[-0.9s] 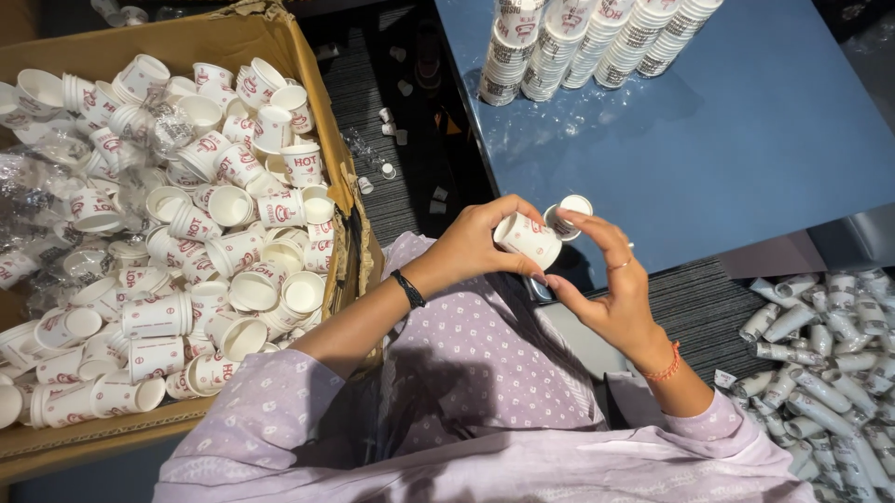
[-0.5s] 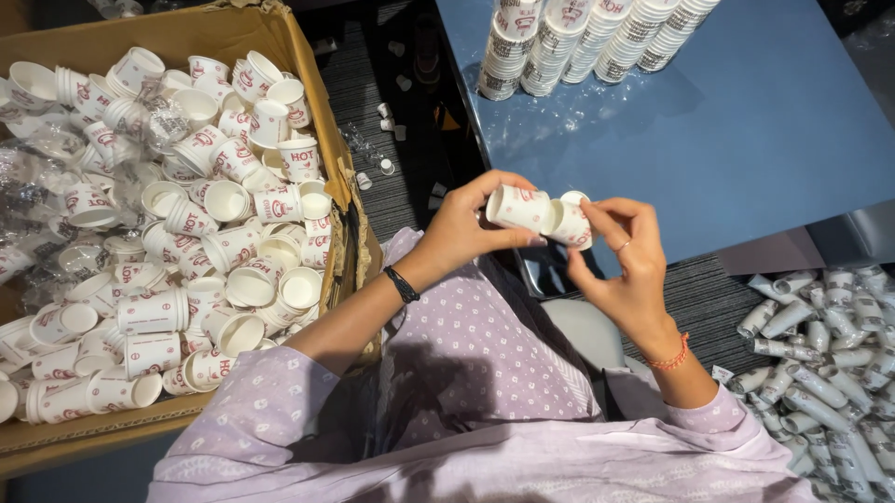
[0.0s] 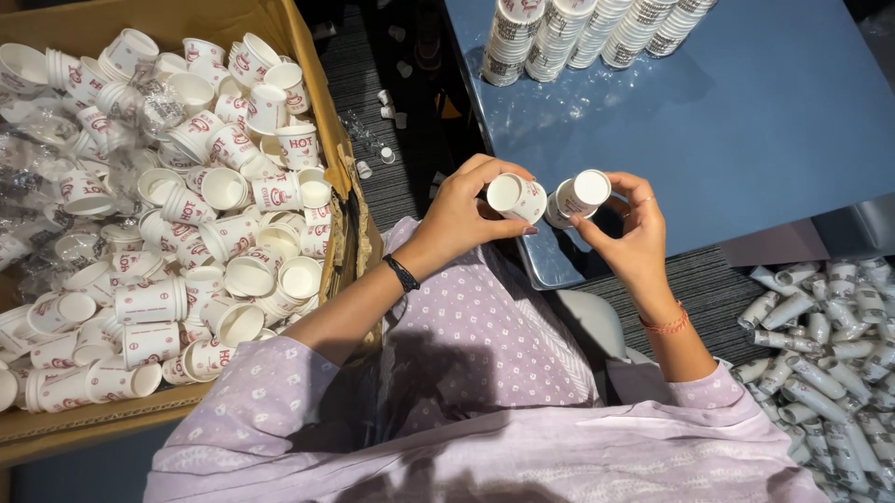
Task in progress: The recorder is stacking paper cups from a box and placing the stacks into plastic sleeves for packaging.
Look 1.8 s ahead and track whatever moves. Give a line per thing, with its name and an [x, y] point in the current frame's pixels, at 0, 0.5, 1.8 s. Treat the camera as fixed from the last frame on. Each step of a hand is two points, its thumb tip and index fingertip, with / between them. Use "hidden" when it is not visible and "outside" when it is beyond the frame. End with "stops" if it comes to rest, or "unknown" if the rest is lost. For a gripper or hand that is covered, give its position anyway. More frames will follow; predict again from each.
short stack of nested paper cups: [516, 197] [555, 232] [561, 205]
left hand: [529, 228]/[529, 181] [543, 261]/[554, 206] [298, 183]/[225, 121]
right hand: [572, 219]/[602, 178] [550, 261]/[568, 218] [611, 210]/[626, 186]

